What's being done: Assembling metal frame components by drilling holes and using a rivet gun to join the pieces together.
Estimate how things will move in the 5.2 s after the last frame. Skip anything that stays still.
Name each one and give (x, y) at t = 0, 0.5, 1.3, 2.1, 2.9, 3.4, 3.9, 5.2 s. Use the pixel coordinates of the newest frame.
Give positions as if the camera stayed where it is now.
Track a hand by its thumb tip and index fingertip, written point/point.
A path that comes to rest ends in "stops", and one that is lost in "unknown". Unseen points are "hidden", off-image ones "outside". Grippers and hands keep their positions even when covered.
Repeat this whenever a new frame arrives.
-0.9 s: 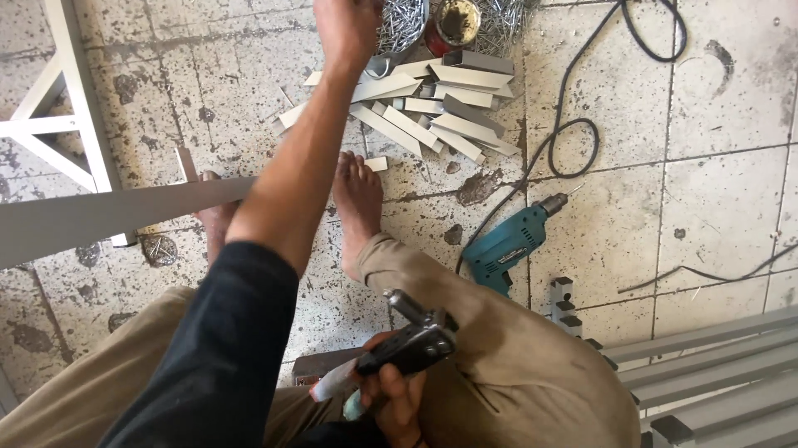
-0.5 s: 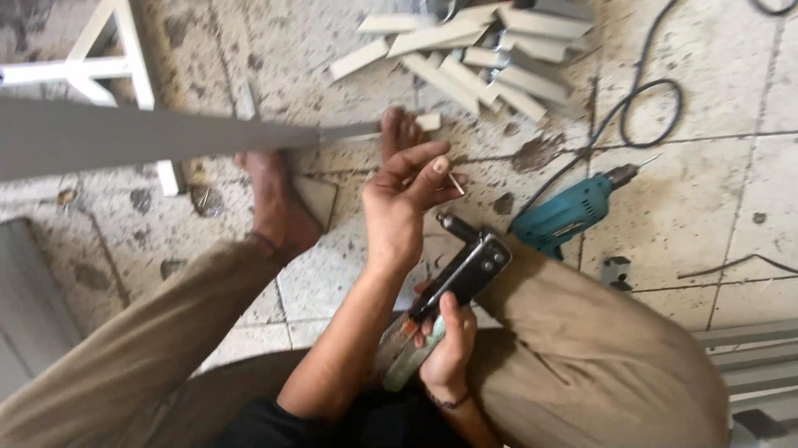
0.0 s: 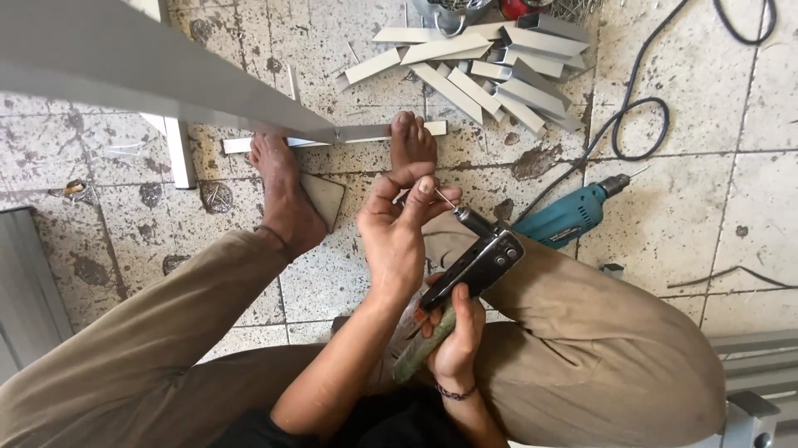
hand rivet gun: (454, 286) (463, 278) (776, 353) (446, 175) (430, 171) (435, 179) (434, 177) (444, 170)
small silver rivet: (445, 198) (472, 200) hidden (411, 120) hidden hidden hidden hidden
long grey metal frame with crossbar: (162, 77) (162, 77) (263, 46) (216, 198) (219, 163) (246, 165) stops
left hand: (431, 186)/(430, 170) (467, 197)/(475, 180) (388, 122)/(391, 118) (387, 130)/(387, 119) (388, 127)/(391, 111) (446, 127)/(423, 136) (444, 116)/(432, 139) (458, 113)/(445, 136)
right hand: (467, 288)/(430, 279) (431, 297)/(430, 274) (795, 354)/outside (430, 163)/(440, 164) (413, 161)/(435, 155) (417, 166)/(436, 159) (418, 211)/(425, 218) (444, 208)/(454, 214)

